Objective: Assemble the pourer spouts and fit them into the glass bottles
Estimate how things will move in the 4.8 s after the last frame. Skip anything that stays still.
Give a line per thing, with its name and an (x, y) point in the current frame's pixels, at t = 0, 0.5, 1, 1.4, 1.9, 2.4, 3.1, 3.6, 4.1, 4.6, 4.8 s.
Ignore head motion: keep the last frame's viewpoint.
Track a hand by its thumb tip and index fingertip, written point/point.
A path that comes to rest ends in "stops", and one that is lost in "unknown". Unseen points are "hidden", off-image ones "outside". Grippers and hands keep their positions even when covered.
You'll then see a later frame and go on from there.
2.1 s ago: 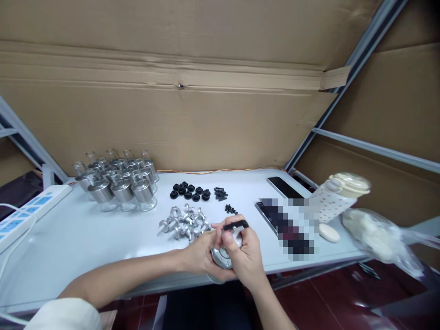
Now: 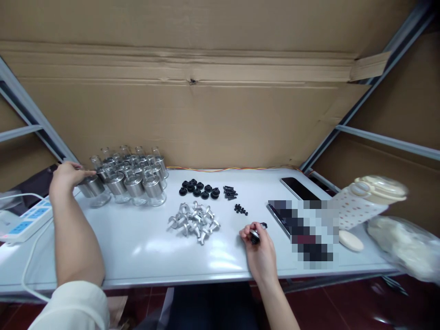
steel pourer spout body: (254, 236) (254, 235) (234, 237) (234, 239) (232, 240) (231, 242) (229, 240) (234, 247) (233, 251) (233, 251) (231, 243)
black ribbed stopper: (254, 240) (252, 240) (233, 243) (233, 244) hidden hidden hidden hidden hidden hidden hidden
black spout lever cap: (262, 225) (261, 225) (238, 227) (238, 228) (233, 231) (233, 237) (231, 236) (239, 234) (242, 196) (234, 200) (234, 200)
small black plug: hidden hidden hidden hidden hidden hidden hidden hidden (235, 241) (235, 241) (232, 232)
left hand: (99, 172)/(83, 171) (104, 153)/(100, 151) (245, 275)/(248, 275) (242, 247)/(248, 275) (239, 245)/(238, 260) (240, 252)/(239, 261) (241, 257)/(227, 259) (249, 272)/(241, 261) (247, 274)/(241, 264) (247, 271)/(241, 264) (244, 255)/(239, 256)
right hand: (256, 221)/(253, 229) (256, 223)/(252, 230) (238, 229)/(235, 224) (240, 230)/(236, 220) (234, 237)/(231, 224) (231, 243)/(227, 227) (230, 238)/(225, 229) (244, 227)/(235, 232) (247, 201)/(242, 197) (245, 197)/(239, 191) (244, 210)/(236, 210)

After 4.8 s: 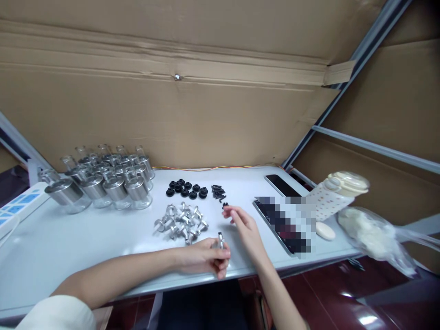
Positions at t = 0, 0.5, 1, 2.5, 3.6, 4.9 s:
small black plug: (220, 233) (227, 237) (228, 232) (238, 212) stops
left hand: (232, 256)/(227, 257) (233, 251)/(227, 257) (235, 260)/(225, 253) (236, 265)/(231, 260) (234, 263)/(232, 259) (234, 252)/(231, 254)
right hand: (231, 209)/(224, 209) (227, 230)/(223, 241) (229, 224)/(227, 238) (240, 216)/(238, 211) (242, 217)/(239, 208) (239, 217)/(235, 210)

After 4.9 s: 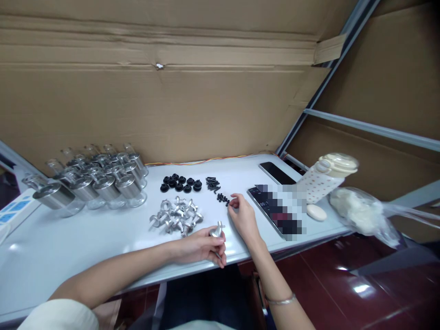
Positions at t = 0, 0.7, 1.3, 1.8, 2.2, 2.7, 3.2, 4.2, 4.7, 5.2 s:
steel pourer spout body: (217, 232) (217, 233) (217, 231) (217, 230) (218, 217) (219, 227) (213, 225) (213, 224) (214, 214) (210, 220)
black ribbed stopper: hidden hidden hidden (214, 236) (214, 217) (212, 225) (210, 223) (207, 220) (174, 178) hidden
left hand: (225, 240)/(224, 242) (226, 242)/(224, 242) (225, 238)/(223, 241) (229, 245)/(223, 232) (209, 220)/(212, 216) (212, 228)/(211, 226) (208, 219)/(200, 225) (203, 212)/(194, 219) (177, 177)/(178, 175) (176, 181)/(181, 179)
right hand: (232, 207)/(229, 200) (232, 207)/(226, 206) (228, 207)/(224, 207) (221, 219)/(218, 225) (220, 218)/(217, 221) (219, 218)/(226, 238) (213, 225)/(218, 240) (217, 217)/(219, 239) (217, 216)/(214, 221) (216, 219)/(216, 217)

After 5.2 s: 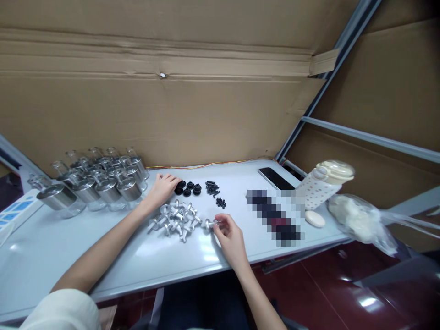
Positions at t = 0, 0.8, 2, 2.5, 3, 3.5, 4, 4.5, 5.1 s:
steel pourer spout body: (209, 224) (204, 230) (203, 229) (203, 229) (202, 231) (214, 225) (216, 232) (208, 227) (213, 227)
left hand: (176, 184)/(181, 182) (126, 150)/(128, 142) unknown
right hand: (214, 223)/(215, 221) (208, 229)/(207, 224) (205, 236)/(202, 228) (208, 231)/(204, 224) (210, 228)/(202, 227) (220, 223)/(216, 217) (218, 224)/(216, 220) (212, 233)/(210, 227) (218, 225)/(211, 221)

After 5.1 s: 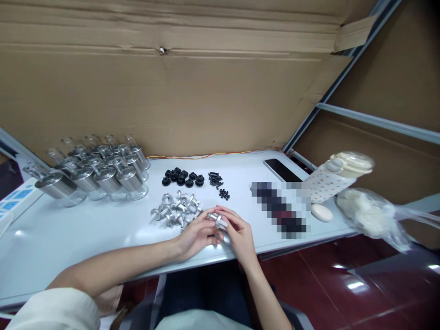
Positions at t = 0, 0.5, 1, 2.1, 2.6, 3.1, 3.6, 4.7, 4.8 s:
small black plug: hidden hidden hidden (227, 198) (230, 209) (232, 206) (227, 208) (225, 213) (225, 212)
left hand: (218, 222)/(220, 212) (218, 216)/(217, 219) (214, 211)/(213, 218) (219, 218)/(212, 225) (218, 218)/(213, 225) (219, 216)/(214, 223) (222, 221)/(214, 223) (223, 222)/(219, 225) (223, 223)/(219, 225)
right hand: (222, 217)/(215, 213) (220, 223)/(217, 213) (215, 222)/(213, 213) (227, 212)/(226, 198) (230, 212)/(228, 209) (234, 208)/(229, 209) (227, 210)/(225, 206) (228, 213)/(222, 210) (229, 213)/(222, 210)

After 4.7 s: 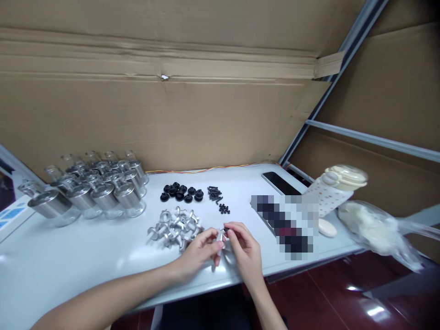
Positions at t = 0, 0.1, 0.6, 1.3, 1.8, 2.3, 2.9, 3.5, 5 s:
right hand: (229, 230)/(223, 227) (230, 231)/(222, 227) (226, 235)/(226, 230) (216, 244)/(222, 228) (217, 243)/(220, 229) (217, 244)/(219, 228) (225, 233)/(221, 233) stops

